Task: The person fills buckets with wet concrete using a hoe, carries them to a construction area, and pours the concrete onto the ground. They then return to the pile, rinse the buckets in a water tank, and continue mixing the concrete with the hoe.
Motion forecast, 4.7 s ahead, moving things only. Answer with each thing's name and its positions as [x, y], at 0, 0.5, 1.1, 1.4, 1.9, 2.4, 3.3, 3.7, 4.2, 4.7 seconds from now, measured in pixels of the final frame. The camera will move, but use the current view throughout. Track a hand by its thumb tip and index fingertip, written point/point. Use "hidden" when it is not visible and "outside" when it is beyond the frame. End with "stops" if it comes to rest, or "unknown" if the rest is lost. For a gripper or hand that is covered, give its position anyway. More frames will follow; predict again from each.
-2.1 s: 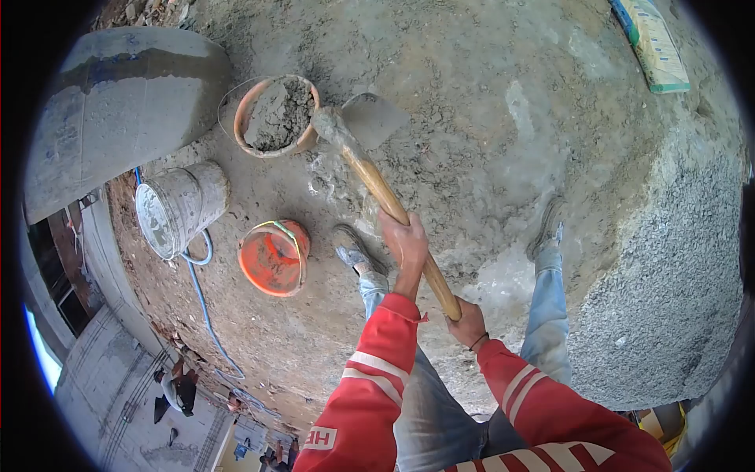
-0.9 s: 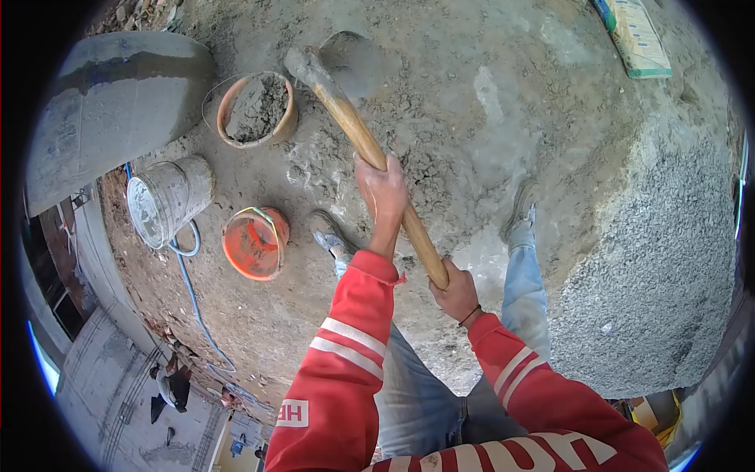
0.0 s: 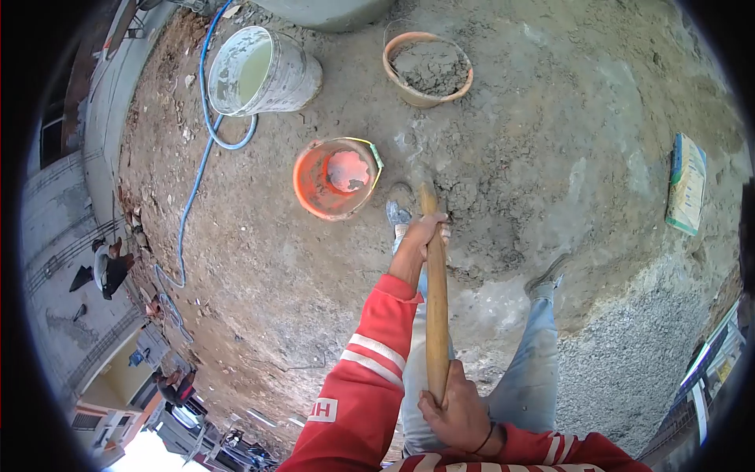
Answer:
wooden-handled hoe: [434, 254] [352, 210] [394, 148] [424, 163] [498, 252] [441, 243] [426, 199] [542, 250] [532, 238] [447, 105]
left hand: [444, 210]/[441, 213] [347, 189]/[341, 191] [396, 137]/[387, 138] [422, 154]/[408, 155] [497, 241]/[496, 245] [450, 209]/[449, 213] [438, 194]/[435, 192] [540, 240]/[538, 245] [523, 209]/[520, 210] [469, 124]/[460, 114]
right hand: [427, 389]/[445, 375] [439, 271]/[440, 256] [453, 255]/[455, 240] [459, 255]/[463, 241] [513, 320]/[525, 312] [439, 363]/[462, 347] [481, 327]/[487, 314] [528, 321]/[535, 318] [533, 317]/[536, 313] [462, 249]/[470, 239]

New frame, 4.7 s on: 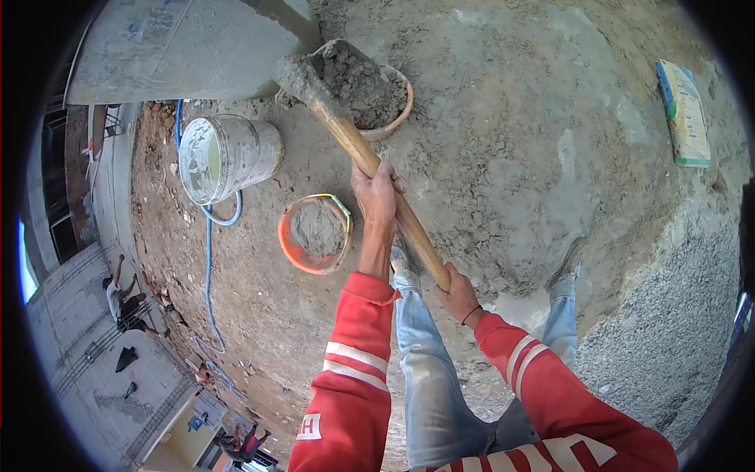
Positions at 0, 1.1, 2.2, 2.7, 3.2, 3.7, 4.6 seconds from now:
wooden-handled hoe: [361, 151] [470, 216] [361, 292] [323, 299] [492, 239] [409, 245] [409, 245]
pale orange bucket with wire handle: [380, 106] [380, 106] [380, 106] [380, 106] [380, 106] [380, 106] [356, 103]
left hand: [388, 163]/[378, 155] [469, 209]/[468, 213] [381, 269]/[381, 272] [324, 288]/[325, 289] [333, 303]/[333, 300] [341, 212]/[338, 209] [312, 221]/[323, 229]
right hand: [438, 283]/[445, 271] [489, 316]/[496, 302] [432, 437]/[441, 416] [460, 307]/[461, 296] [563, 283]/[569, 275] [362, 156]/[368, 144] [365, 53]/[359, 60]

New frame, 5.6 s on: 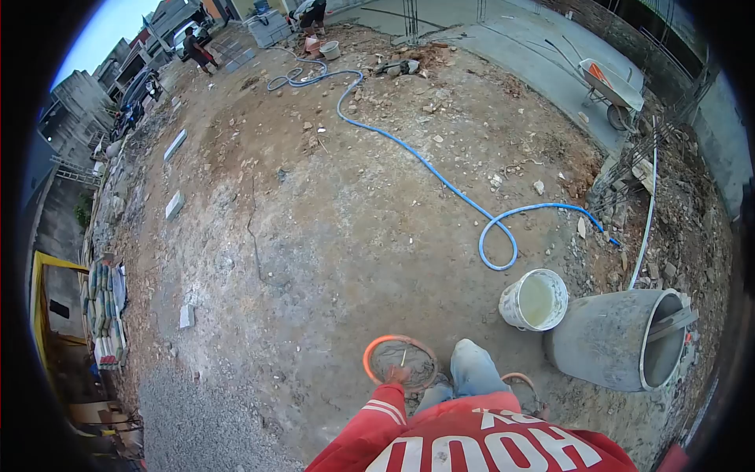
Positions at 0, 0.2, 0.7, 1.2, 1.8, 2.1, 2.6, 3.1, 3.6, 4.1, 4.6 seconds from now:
bright orange bucket with yellow-green handle: [399, 362] [375, 364] [322, 311] [296, 215] [283, 127] [285, 101] [297, 68] [314, 42] [327, 31] [330, 17] [331, 34]
pale orange bucket with wire handle: [519, 391] [508, 369] [454, 256] [396, 148] [358, 93] [355, 73] [355, 51] [363, 32] [372, 21] [369, 15] [365, 11]
left hand: [412, 367]/[403, 371] [379, 360]/[375, 364] [299, 300]/[304, 303] [274, 201]/[277, 202] [274, 110]/[274, 110] [276, 87]/[276, 88] [289, 56]/[288, 57] [307, 30]/[306, 31] [321, 20]/[320, 22] [326, 7]/[325, 7] [327, 25]/[327, 25]
right hand: [550, 393]/[542, 400] [540, 373]/[532, 380] [484, 253]/[477, 261] [416, 133]/[409, 139] [372, 77]/[366, 81] [365, 60]/[359, 64] [363, 40]/[358, 42] [370, 22]/[365, 24] [377, 12]/[374, 14] [374, 7]/[371, 8] [367, 4]/[366, 4]

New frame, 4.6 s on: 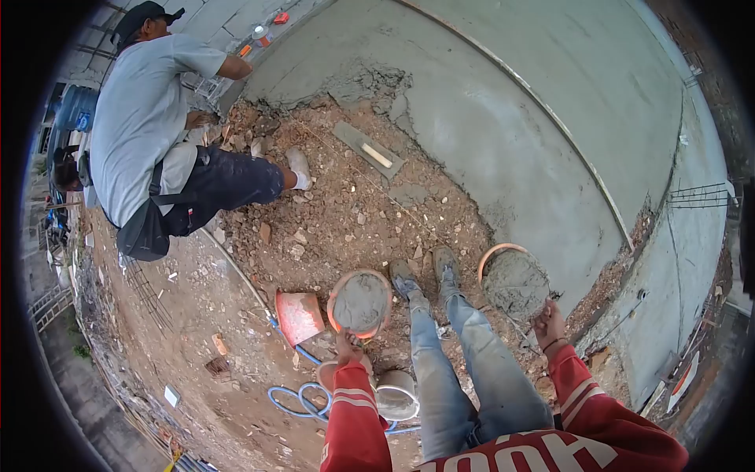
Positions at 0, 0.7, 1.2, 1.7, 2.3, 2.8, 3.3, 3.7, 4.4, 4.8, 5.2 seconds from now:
pale orange bucket with wire handle: [513, 281] [452, 229] [446, 226] [445, 226] [434, 231] [434, 231] [434, 231] [434, 231] [434, 231] hidden hidden
terracotta-colored bucket with yellow handle: [332, 374] [332, 374] [332, 374] [332, 374] [332, 374] [332, 374] [344, 380] [347, 377] outside outside [563, 468]
cement-stained pinkish-red bucket: [300, 316] [300, 316] [300, 316] [300, 316] [300, 316] [300, 316] [300, 316] [297, 326] [292, 374] [355, 442] outside
left hand: [342, 322]/[345, 328] [326, 320]/[322, 325] [395, 366]/[390, 366] [396, 350]/[394, 350] [397, 368]/[396, 368] [362, 384]/[362, 384] [368, 381]/[360, 382] [376, 380]/[374, 379] outside outside outside
right hand: [550, 296]/[550, 311] [473, 238]/[481, 244] [463, 233]/[470, 236] [461, 232]/[466, 237] [497, 290]/[505, 283] [538, 297]/[539, 296] [290, 288]/[291, 284] [257, 337]/[263, 330] [256, 391]/[264, 388] outside outside

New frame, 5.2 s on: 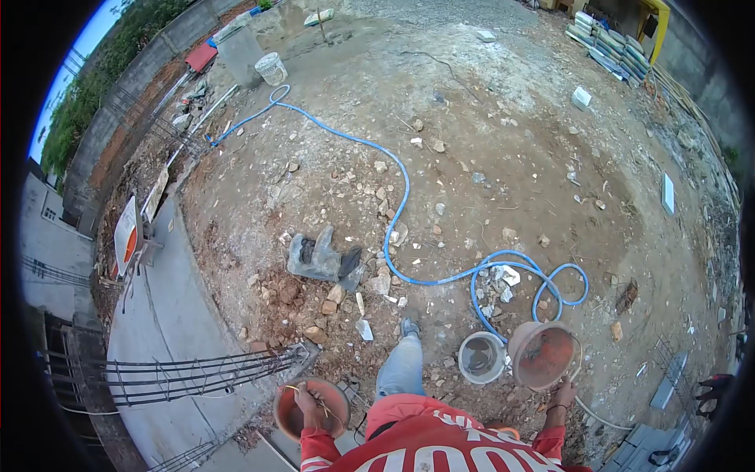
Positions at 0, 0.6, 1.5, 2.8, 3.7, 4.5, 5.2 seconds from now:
wooden-handled hoe: [321, 26] [321, 26] [321, 26] [321, 26] [321, 26] [327, 22] [286, 52]
terracotta-colored bucket with yellow handle: [311, 409] [324, 189] [338, 100] [320, 41] [309, 52] stops
cement-stained pinkish-red bucket: [544, 355] [496, 275] [434, 68] outside [305, 46] stops
left hand: [302, 379]/[304, 379] [296, 201]/[299, 203] [312, 85]/[316, 85] [305, 31]/[307, 30] [300, 41]/[300, 44] [325, 19]/[328, 20] [293, 45]/[292, 47]
right hand: [565, 371]/[565, 374] [514, 236]/[510, 243] [431, 44]/[433, 52] outside [303, 32]/[303, 35] [334, 5]/[334, 6] [297, 38]/[296, 39]

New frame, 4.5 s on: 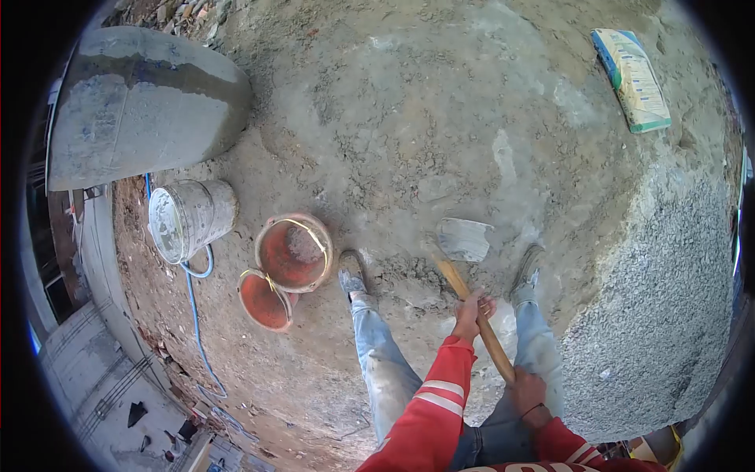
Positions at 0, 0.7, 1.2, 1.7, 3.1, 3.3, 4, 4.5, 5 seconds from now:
wooden-handled hoe: [465, 293] [317, 119] [342, 223] [416, 312] [438, 242] [455, 286] [446, 301] [451, 210] [448, 306]
left hand: [481, 283]/[479, 288] [344, 134]/[332, 139] [366, 244]/[354, 247] [444, 322]/[440, 325] [460, 246]/[454, 249] [482, 299]/[475, 300] [462, 309]/[458, 313] [469, 220]/[462, 222] [460, 326]/[455, 326]
right hand: [510, 382]/[515, 373] [344, 168]/[345, 160] [391, 293]/[392, 282] [484, 380]/[484, 370] [498, 326]/[500, 314] [508, 374]/[511, 365] [475, 382]/[480, 372] [483, 305]/[488, 292] [459, 396]/[466, 389]

